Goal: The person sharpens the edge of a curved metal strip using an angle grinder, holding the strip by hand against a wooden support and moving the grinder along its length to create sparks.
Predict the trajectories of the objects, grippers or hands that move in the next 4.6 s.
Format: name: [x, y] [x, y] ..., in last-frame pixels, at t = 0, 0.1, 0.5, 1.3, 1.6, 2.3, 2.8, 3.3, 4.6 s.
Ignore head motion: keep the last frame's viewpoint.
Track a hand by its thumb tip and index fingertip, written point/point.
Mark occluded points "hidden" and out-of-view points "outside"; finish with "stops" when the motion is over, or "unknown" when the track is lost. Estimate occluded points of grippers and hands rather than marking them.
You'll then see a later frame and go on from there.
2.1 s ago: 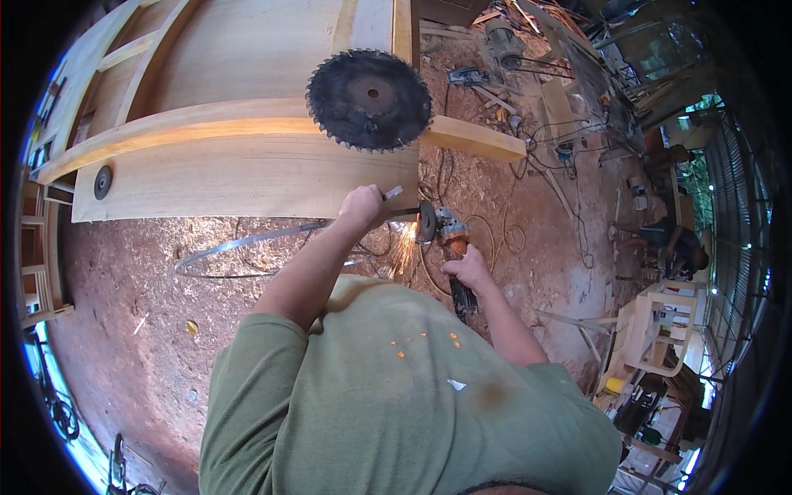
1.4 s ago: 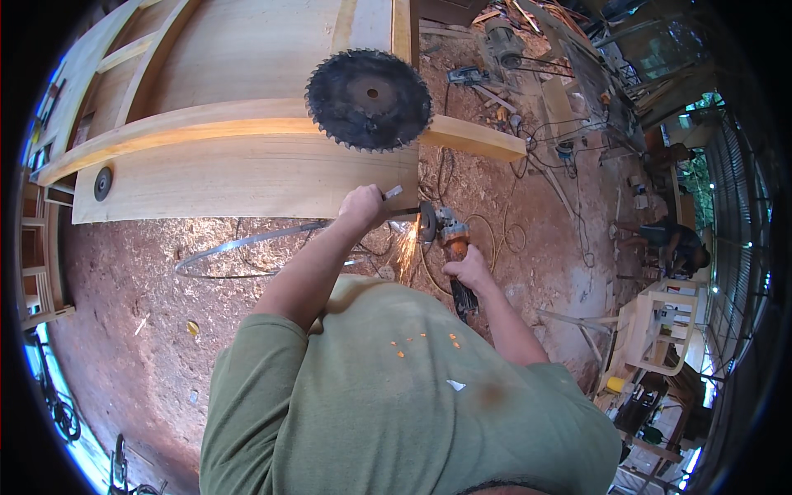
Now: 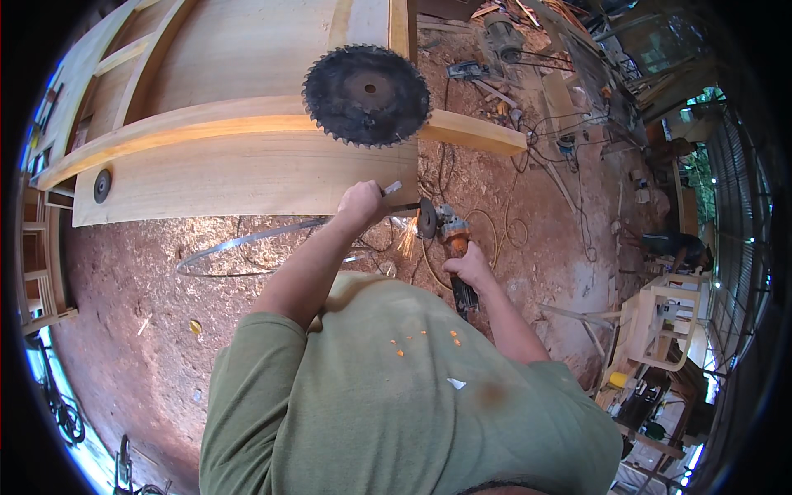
orange and black angle grinder: [457, 244] [457, 244] [455, 243] [457, 239] [458, 240] [459, 244] [456, 242] [455, 242] [506, 268]
long curved metal strip: [245, 239] [245, 238] [245, 238] [243, 239] [244, 239] [244, 239] [244, 239] [243, 239] [270, 283]
left hand: [388, 209]/[375, 202] [387, 209]/[375, 202] [387, 209]/[375, 201] [384, 208]/[375, 201] [384, 208]/[375, 201] [389, 210]/[374, 201] [387, 208]/[375, 201] [383, 207]/[373, 202] [392, 231]/[365, 242]
right hand: [447, 265]/[459, 251] [447, 266]/[459, 253] [446, 264]/[459, 250] [447, 261]/[459, 247] [447, 262]/[459, 247] [449, 265]/[461, 251] [447, 263]/[459, 249] [447, 263]/[458, 248] [492, 274]/[497, 271]

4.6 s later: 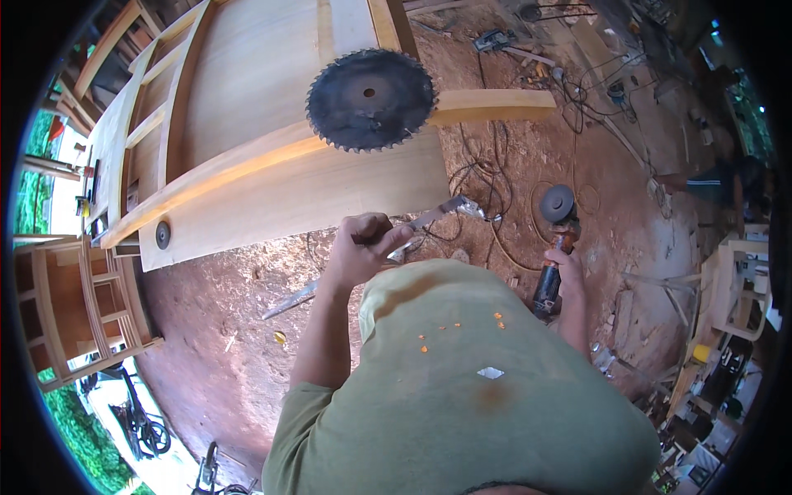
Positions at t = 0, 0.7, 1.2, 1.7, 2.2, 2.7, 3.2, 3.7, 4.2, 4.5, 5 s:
orange and black angle grinder: [562, 244] [566, 240] [565, 242] [571, 246] [558, 240] [520, 232] [507, 226] stops
long curved metal strip: [301, 296] [317, 334] [324, 342] [436, 187] [430, 193] [297, 256] stops
left hand: [410, 229]/[387, 244] [412, 232]/[399, 251] [428, 241]/[399, 262] [423, 222]/[405, 251] [421, 204]/[402, 217] [421, 207]/[405, 201] [424, 204]/[408, 198] [429, 203]/[410, 199] [420, 199]/[412, 199] [425, 202]/[413, 199] [427, 202]/[412, 198]
right hand: [548, 252]/[554, 248] [554, 252]/[559, 245] [552, 254]/[557, 249] [558, 257]/[563, 252] [546, 251]/[551, 244] [512, 253]/[520, 238] [499, 250]/[508, 233] stops

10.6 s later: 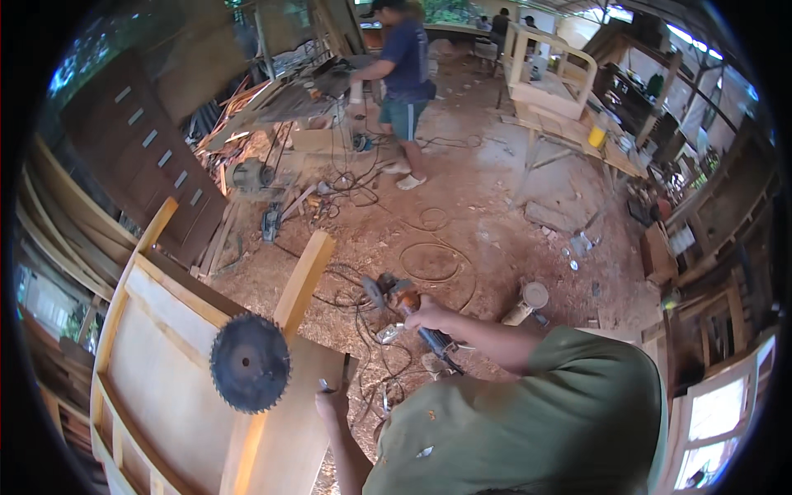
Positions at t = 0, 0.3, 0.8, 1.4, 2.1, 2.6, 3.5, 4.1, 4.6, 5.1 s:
orange and black angle grinder: [408, 303] [460, 303] [469, 271] [446, 243] [372, 209] [338, 212] [356, 209] [355, 204] [349, 188] [349, 195]
long curved metal strip: [345, 369] [343, 367] [341, 370] [352, 305] [381, 394] [396, 363] [315, 292] [311, 280] [330, 255] [368, 351]
left hand: [344, 379]/[337, 391] [344, 380]/[344, 397] [343, 385]/[345, 404] [358, 321]/[365, 343] [339, 309]/[349, 321] [328, 291]/[344, 310] [332, 299]/[343, 308] [325, 288]/[340, 302] [337, 258]/[347, 276] [331, 266]/[340, 287]
right hand: [408, 327]/[407, 316] [452, 324]/[451, 317] [474, 270]/[464, 275] [449, 243]/[440, 252] [372, 214]/[372, 221] [341, 215]/[340, 221] [354, 213]/[356, 220] [354, 209]/[355, 215] [354, 195]/[350, 197] [355, 201]/[350, 201]

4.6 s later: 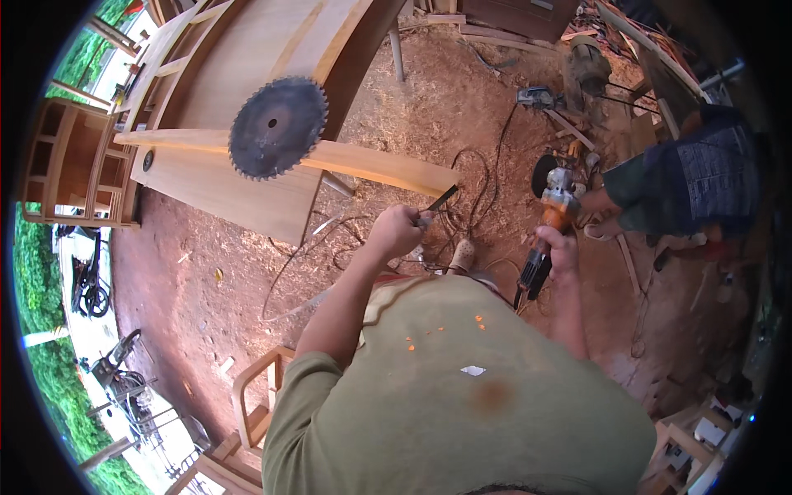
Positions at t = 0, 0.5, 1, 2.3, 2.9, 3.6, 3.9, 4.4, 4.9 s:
orange and black angle grinder: [554, 219] [536, 225] [520, 195] [512, 185] [519, 187] [515, 190] [528, 191] [550, 224] [544, 228]
long curved metal strip: [439, 200] [303, 264] [295, 242] [290, 211] [295, 202] [294, 202] [297, 228] [443, 200] [419, 186]
left hand: [432, 213]/[411, 228] [423, 203]/[398, 218] [420, 196]/[396, 202] [423, 192]/[404, 188] [423, 190]/[403, 182] [424, 190]/[403, 182] [427, 198]/[399, 205] [435, 218]/[423, 234] [418, 203]/[401, 226]
right hand: [541, 229]/[543, 220] [522, 237]/[528, 225] [511, 217]/[517, 188] [516, 208]/[520, 180] [518, 207]/[522, 184] [518, 210]/[524, 186] [519, 207]/[525, 190] [539, 237]/[547, 224] [533, 240]/[541, 227]

